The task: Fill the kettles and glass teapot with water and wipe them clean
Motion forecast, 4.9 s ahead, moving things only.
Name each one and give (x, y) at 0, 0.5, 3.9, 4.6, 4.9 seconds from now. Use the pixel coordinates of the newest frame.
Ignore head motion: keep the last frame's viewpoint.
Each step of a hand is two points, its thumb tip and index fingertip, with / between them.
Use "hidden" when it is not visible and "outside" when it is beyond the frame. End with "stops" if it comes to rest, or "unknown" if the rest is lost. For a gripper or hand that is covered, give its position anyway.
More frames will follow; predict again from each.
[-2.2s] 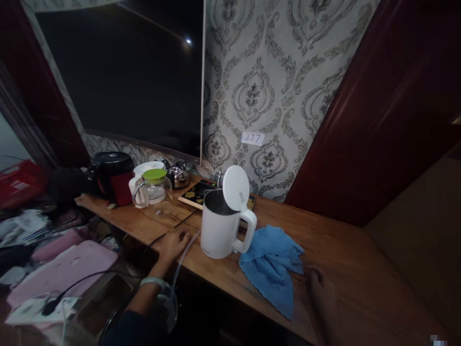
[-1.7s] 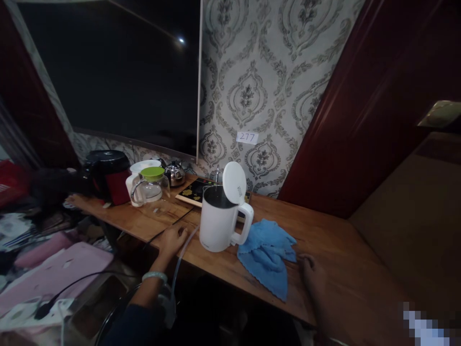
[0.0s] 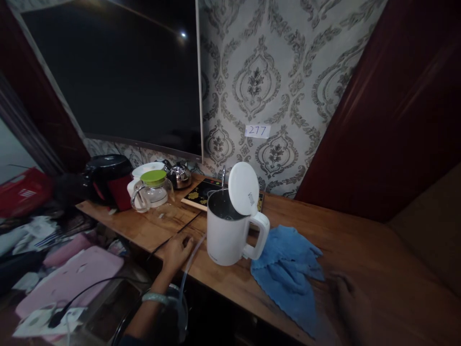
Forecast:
left hand: (191, 239)/(193, 242) (196, 229)/(194, 235) (197, 204)/(209, 204) (204, 211)/(215, 208) (204, 212)/(215, 209)
right hand: (337, 277)/(330, 275) (337, 277)/(330, 276) (337, 276)/(329, 273) (251, 237)/(251, 229) (252, 236)/(252, 235)

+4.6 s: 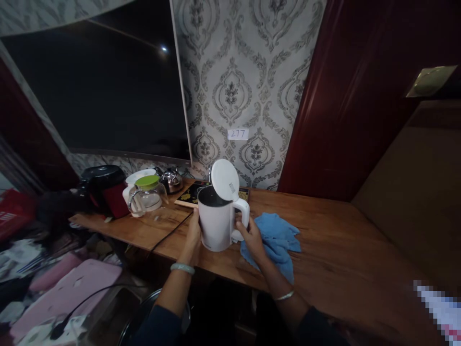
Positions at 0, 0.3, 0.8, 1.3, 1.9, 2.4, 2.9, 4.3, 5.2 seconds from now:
white electric kettle: (217, 221) (217, 221) (223, 229) (230, 231) (233, 230) (234, 231) (233, 228) stops
left hand: (196, 207)/(206, 204) (196, 208)/(206, 205) (202, 214)/(214, 210) (203, 215)/(205, 205) (234, 194)/(235, 179) (241, 194)/(244, 184) (220, 196)/(224, 194) (214, 207)/(220, 200) (216, 216)/(213, 198)
right hand: (237, 222)/(237, 217) (237, 221)/(238, 222) (246, 225)/(247, 226) (256, 228)/(255, 229) (258, 243)/(255, 243) stops

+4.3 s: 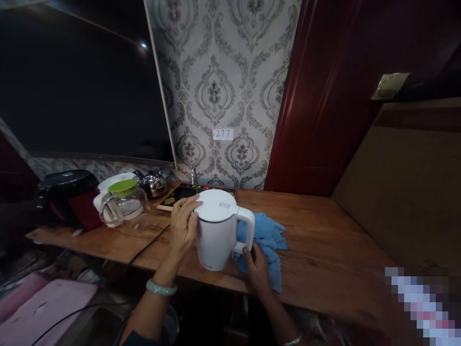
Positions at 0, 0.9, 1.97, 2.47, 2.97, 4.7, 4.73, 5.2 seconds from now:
white electric kettle: (217, 232) (216, 233) (216, 225) (214, 218) (219, 223) (218, 208) (218, 208) (220, 225)
blue cleaning cloth: (266, 244) (266, 244) (277, 247) (205, 266) (194, 229) (207, 236) (208, 236) (208, 259)
left hand: (196, 213)/(203, 205) (198, 223)/(195, 202) (217, 238)/(195, 215) (209, 268)/(203, 249) (205, 232)/(200, 229) (226, 242)/(217, 228) (226, 242)/(217, 228) (225, 268)/(228, 259)
right hand: (244, 247)/(242, 247) (245, 247)/(241, 246) (282, 247)/(280, 237) (230, 280)/(220, 253) (244, 224)/(242, 218) (243, 230)/(242, 226) (243, 232)/(242, 227) (241, 237)/(241, 238)

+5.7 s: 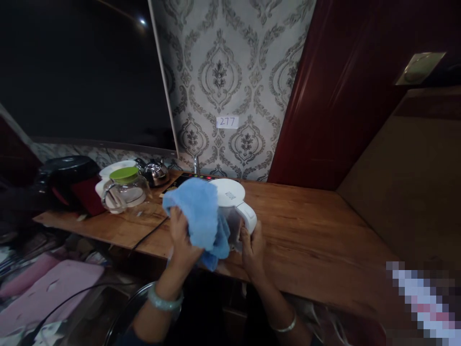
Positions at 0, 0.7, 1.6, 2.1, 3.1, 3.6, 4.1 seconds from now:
blue cleaning cloth: (200, 218) (213, 197) (273, 250) (282, 192) (254, 224) (263, 231) (247, 242)
left hand: (216, 216)/(209, 201) (213, 185)/(216, 180) (284, 284)/(281, 241) (215, 197)/(204, 181) (214, 198)/(208, 185) (220, 190)/(219, 176) (219, 189)/(218, 177)
right hand: (243, 227)/(243, 224) (243, 227)/(242, 222) (256, 287)/(253, 248) (273, 203)/(273, 195) (245, 227)/(241, 221) (258, 238)/(260, 227) (246, 249)/(251, 228)

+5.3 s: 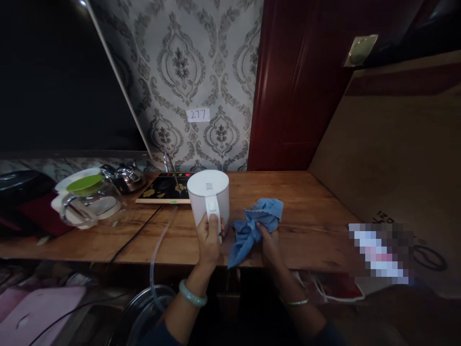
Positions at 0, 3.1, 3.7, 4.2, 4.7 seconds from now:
white electric kettle: (209, 202) (199, 212) (198, 198) (198, 198) (195, 205)
blue cleaning cloth: (255, 226) (235, 235) (203, 259) (180, 237) (196, 236)
left hand: (213, 215)/(221, 225) (181, 216)/(173, 224) (191, 293)/(178, 268) (177, 247)/(163, 241) (200, 248)/(194, 240)
right hand: (258, 222)/(258, 219) (234, 231)/(232, 232) unknown

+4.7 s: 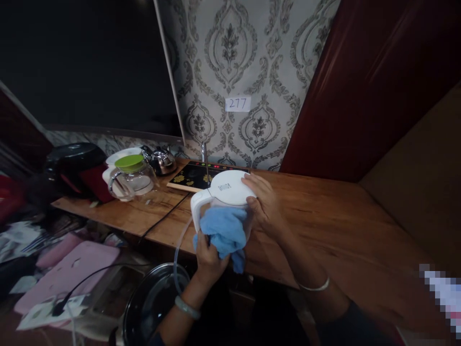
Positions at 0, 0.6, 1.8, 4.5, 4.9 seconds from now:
white electric kettle: (233, 202) (232, 211) (232, 213) (284, 212) (285, 210)
blue cleaning cloth: (223, 232) (219, 274) (174, 233) (244, 219) (250, 204)
left hand: (225, 244)/(220, 236) (221, 268)/(218, 273) (173, 226)/(176, 218) (246, 208)/(246, 201) (254, 202)/(250, 190)
right hand: (247, 200)/(238, 180) (249, 199)/(238, 180) (254, 208)/(263, 184) (333, 227)/(307, 234) (338, 227)/(310, 234)

